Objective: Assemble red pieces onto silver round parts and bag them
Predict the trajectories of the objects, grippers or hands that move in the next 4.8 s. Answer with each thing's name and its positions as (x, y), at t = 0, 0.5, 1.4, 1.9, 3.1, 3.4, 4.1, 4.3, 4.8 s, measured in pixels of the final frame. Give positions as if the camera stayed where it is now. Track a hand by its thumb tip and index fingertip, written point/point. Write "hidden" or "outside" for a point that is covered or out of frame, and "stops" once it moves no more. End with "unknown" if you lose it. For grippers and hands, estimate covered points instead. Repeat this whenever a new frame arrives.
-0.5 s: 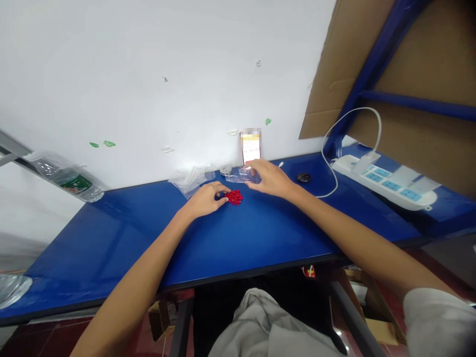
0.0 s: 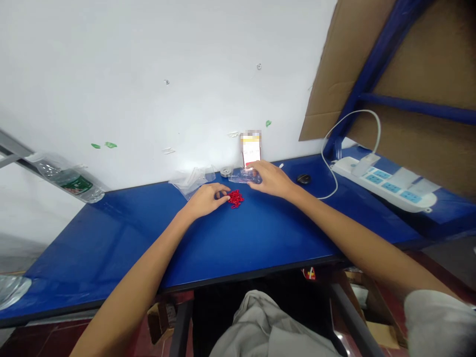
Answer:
small clear plastic bag: (242, 177) (248, 176) (255, 172) (256, 172) (244, 179) (246, 178) (247, 172) (242, 174) (206, 173)
silver round disc: (226, 171) (226, 171) (224, 169) (225, 166) (220, 183) (220, 175) (226, 170) stops
left hand: (228, 197)/(231, 191) (223, 188)/(226, 185) (228, 177)/(228, 170) (229, 173)/(224, 161) (220, 184)/(219, 175) (220, 177)/(220, 169) (222, 161)/(227, 161) (230, 173)/(228, 170) (170, 172)/(162, 165)
right hand: (251, 182)/(246, 171) (254, 183)/(248, 171) (258, 179)/(254, 167) (259, 178)/(254, 167) (249, 189)/(247, 175) (249, 187)/(250, 174) (250, 181)/(248, 166) (245, 185)/(243, 169) (240, 190)/(235, 173)

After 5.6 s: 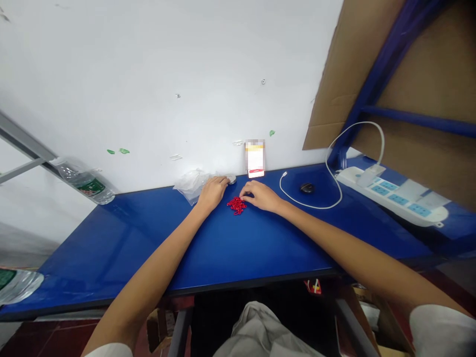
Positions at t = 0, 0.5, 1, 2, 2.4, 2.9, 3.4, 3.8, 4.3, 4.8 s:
silver round disc: (231, 178) (224, 173) (222, 191) (231, 193) (231, 194) (237, 193) stops
small red piece: hidden hidden (242, 196) (237, 190) (236, 189) (228, 187) (233, 193) (234, 193) stops
left hand: (228, 185)/(234, 182) (222, 174)/(224, 174) (229, 189)/(221, 191) (240, 192)/(240, 190) (238, 189)/(239, 188) (230, 188)/(231, 187) (234, 196)/(237, 195) stops
right hand: (242, 198)/(240, 199) (243, 197)/(241, 199) (246, 194)/(241, 196) (240, 191)/(241, 188) (238, 195)/(238, 196) (239, 191)/(244, 194) stops

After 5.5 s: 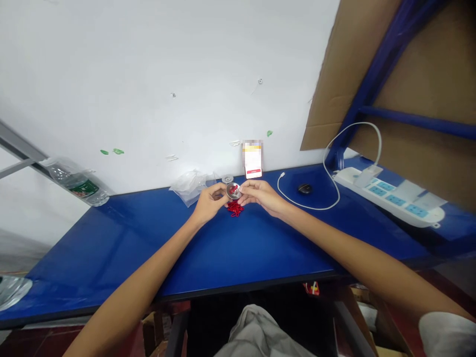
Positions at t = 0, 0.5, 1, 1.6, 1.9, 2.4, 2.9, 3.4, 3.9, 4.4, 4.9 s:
silver round disc: (234, 190) (231, 191) (204, 204) (194, 217) stops
silver round disc: (228, 178) (228, 178) (228, 178) (228, 178) (228, 178) (228, 178) (226, 179) (229, 175) (235, 191) stops
small red piece: (234, 188) (231, 191) (208, 204) hidden hidden hidden (201, 212) (201, 212) hidden hidden hidden
small red piece: hidden hidden hidden (240, 198) (233, 191) (218, 181) (211, 180) (213, 181) (232, 191) stops
left hand: (234, 196)/(233, 195) (234, 196)/(235, 190) (203, 206)/(207, 209) (213, 197)/(218, 198) (234, 196)/(235, 187) (218, 180)/(220, 178) (212, 178)/(216, 174) (214, 180)/(215, 175) (231, 194)/(237, 192) (230, 193)/(232, 192) (230, 191)/(231, 191)
right hand: (237, 189)/(240, 191) (237, 190)/(239, 192) (244, 199)/(237, 197) (243, 196)/(240, 199) (234, 193)/(235, 192) (232, 180)/(231, 181) (226, 185)/(227, 182) (224, 181)/(228, 172) (235, 191)/(232, 185) (233, 195)/(230, 183) (232, 196)/(230, 183)

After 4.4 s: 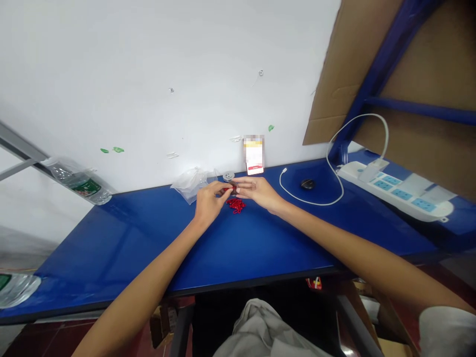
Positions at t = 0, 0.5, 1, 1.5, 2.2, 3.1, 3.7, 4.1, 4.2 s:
silver round disc: (234, 187) (232, 187) (231, 187) (231, 188) (232, 192) (202, 208) (205, 212) stops
small red piece: (231, 187) (230, 188) (229, 190) (232, 186) (234, 189) (202, 204) hidden hidden hidden
left hand: (231, 189)/(233, 189) (231, 188)/(232, 188) (231, 188)/(231, 188) (235, 188)/(230, 188) (236, 196)/(236, 191) (201, 213)/(205, 212) (216, 195)/(222, 194) (230, 196)/(235, 195) (234, 197)/(239, 190)
right hand: (234, 191)/(231, 180) (233, 193)/(230, 180) (232, 193)/(229, 180) (235, 188)/(232, 186) (239, 189)/(236, 188) (242, 194)/(235, 194) (245, 194)/(244, 196) (245, 196)/(244, 197) (242, 192)/(241, 193)

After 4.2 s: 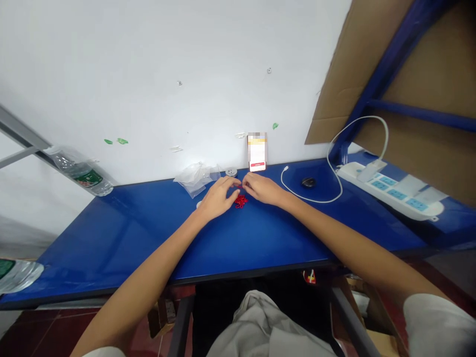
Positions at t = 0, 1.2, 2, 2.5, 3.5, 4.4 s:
silver round disc: (231, 172) (232, 171) (237, 180) (235, 181) stops
small red piece: (242, 186) (223, 179) (230, 180) (233, 181) stops
left hand: (238, 191)/(243, 185) (224, 182)/(226, 178) (230, 182)/(232, 179) (234, 181)/(237, 181) (234, 184)/(233, 181) (237, 183)/(233, 182)
right hand: (245, 187)/(244, 188) (232, 179)/(231, 170) (233, 175)/(236, 179) (235, 182)/(229, 180) (232, 189)/(232, 178) (238, 180)/(234, 180)

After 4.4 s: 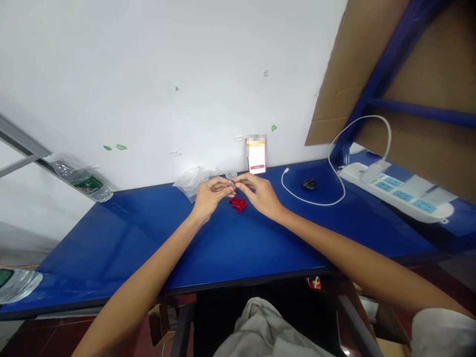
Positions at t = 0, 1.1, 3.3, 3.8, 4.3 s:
silver round disc: (231, 186) (231, 191) (214, 200) stops
small red piece: (233, 185) (233, 188) (212, 199) stops
small red piece: hidden hidden (234, 199) (235, 188) (233, 185)
right hand: (237, 185)/(233, 185) (239, 187)/(235, 189) (236, 199)/(234, 201) (238, 187)/(234, 189) (236, 186)/(237, 180)

